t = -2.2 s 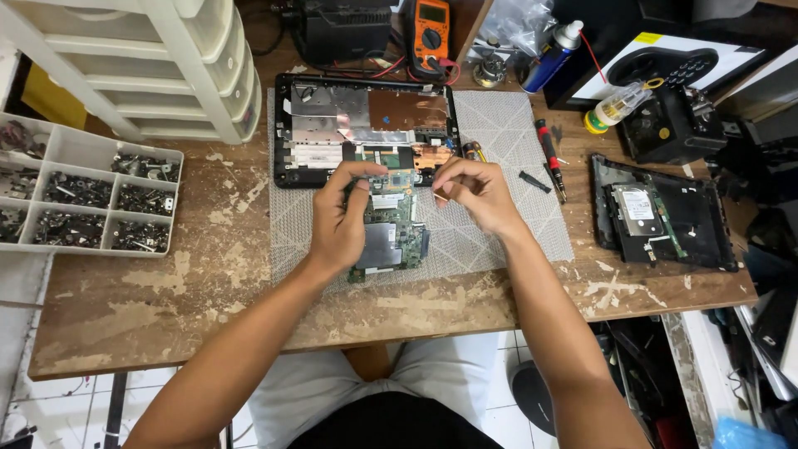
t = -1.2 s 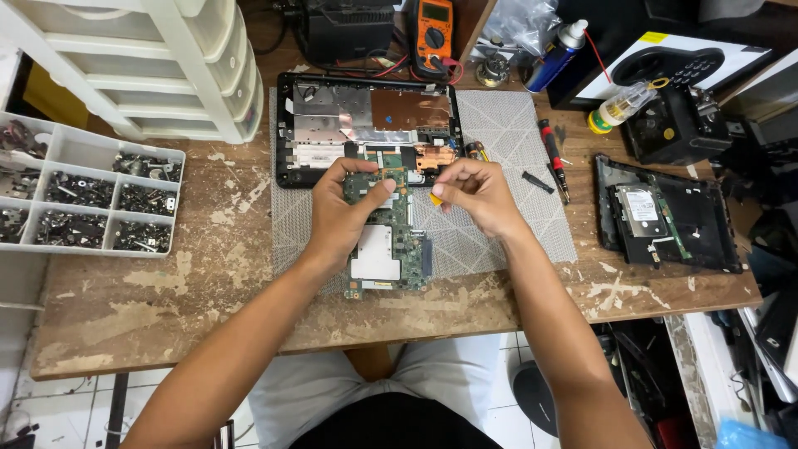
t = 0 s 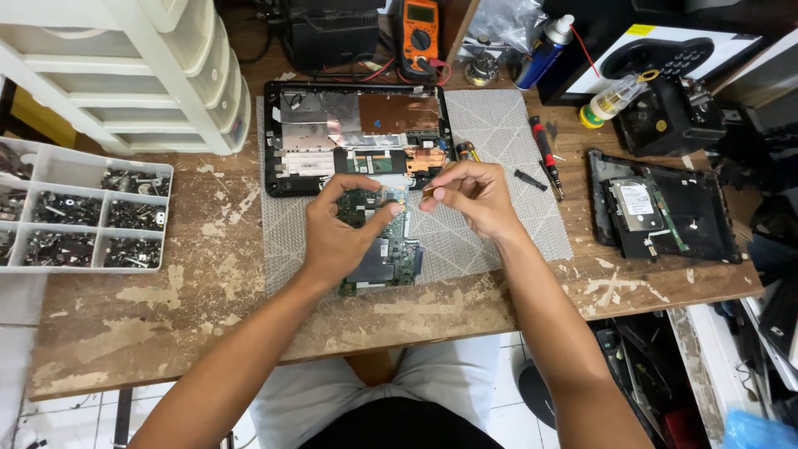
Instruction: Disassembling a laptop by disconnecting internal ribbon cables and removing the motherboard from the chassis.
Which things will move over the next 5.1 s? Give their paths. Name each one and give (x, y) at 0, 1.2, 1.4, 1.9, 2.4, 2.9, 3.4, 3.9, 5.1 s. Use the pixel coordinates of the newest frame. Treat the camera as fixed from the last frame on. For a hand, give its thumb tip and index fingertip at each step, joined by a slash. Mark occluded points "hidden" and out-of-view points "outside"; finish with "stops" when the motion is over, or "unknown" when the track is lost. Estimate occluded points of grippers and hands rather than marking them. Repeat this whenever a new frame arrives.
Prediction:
green laptop motherboard: (380, 242) (377, 240) (378, 243) (378, 245) (373, 245) (377, 240) (378, 238) (369, 228) (366, 229)
small yellow-orange film piece: (428, 193) (436, 179) (437, 178) (463, 170) (457, 209) (457, 209) (457, 209) hidden hidden
yellow pencil: hidden hidden hidden hidden (506, 211) (492, 169) (443, 170) (408, 179) (408, 181)
left hand: (396, 206)/(376, 189) (378, 206)/(377, 188) (374, 209)/(380, 190) (395, 209)/(384, 192) (382, 200)/(368, 189) (393, 201)/(384, 184) (384, 204)/(371, 167) (378, 200)/(364, 164) (377, 200)/(364, 155)
right hand: (433, 194)/(433, 186) (443, 179)/(439, 171) (444, 178)/(439, 172) (465, 159)/(464, 160) (471, 175)/(468, 171) (487, 169)/(490, 162) (420, 174)/(434, 174) (397, 178)/(416, 184) (394, 182)/(411, 188)

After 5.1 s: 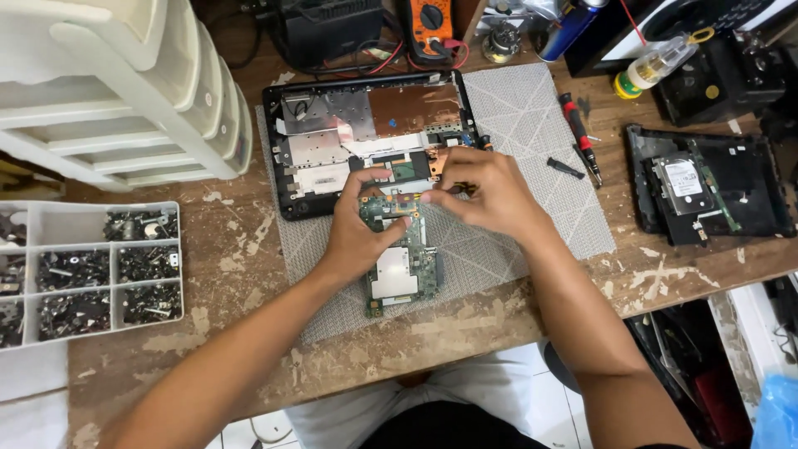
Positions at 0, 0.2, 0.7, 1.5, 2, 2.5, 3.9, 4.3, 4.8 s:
green laptop motherboard: (399, 251) (400, 251) (401, 255) (403, 255) (402, 257) (402, 260) (401, 258) (398, 253) (386, 272)
yellow pencil: (439, 192) (437, 195) (444, 195) (434, 200) (425, 208) (429, 208) (425, 204) (424, 202) (441, 206)
left hand: (407, 217)/(389, 169) (407, 218)/(390, 169) (410, 220)/(391, 171) (406, 220)/(387, 170) (414, 230)/(396, 178) (414, 230)/(396, 170) (411, 223)/(390, 167) (412, 227)/(390, 164) (413, 247)/(415, 175)
right hand: (424, 195)/(443, 200) (418, 199)/(439, 204) (418, 200)/(439, 205) (418, 203)/(432, 207) (408, 210)/(424, 213) (414, 211)/(433, 212) (411, 204)/(427, 210) (407, 202)/(428, 206) (422, 214)/(443, 212)

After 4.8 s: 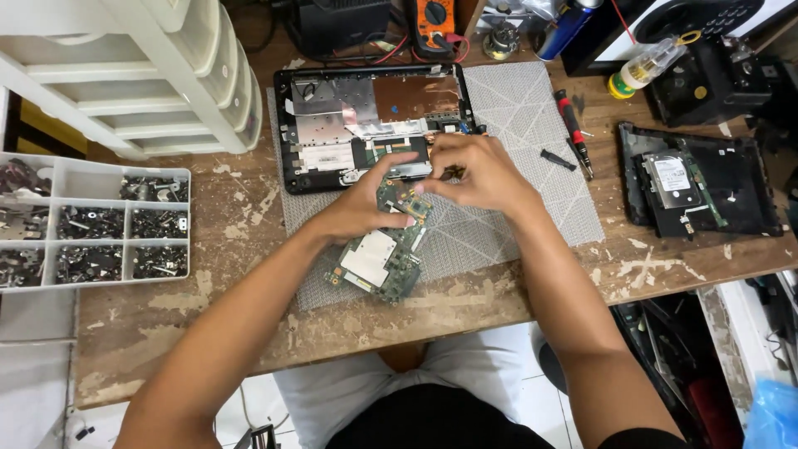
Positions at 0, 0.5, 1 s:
left hand: (409, 220)/(413, 152) (410, 227)/(420, 156) (414, 234)/(425, 164)

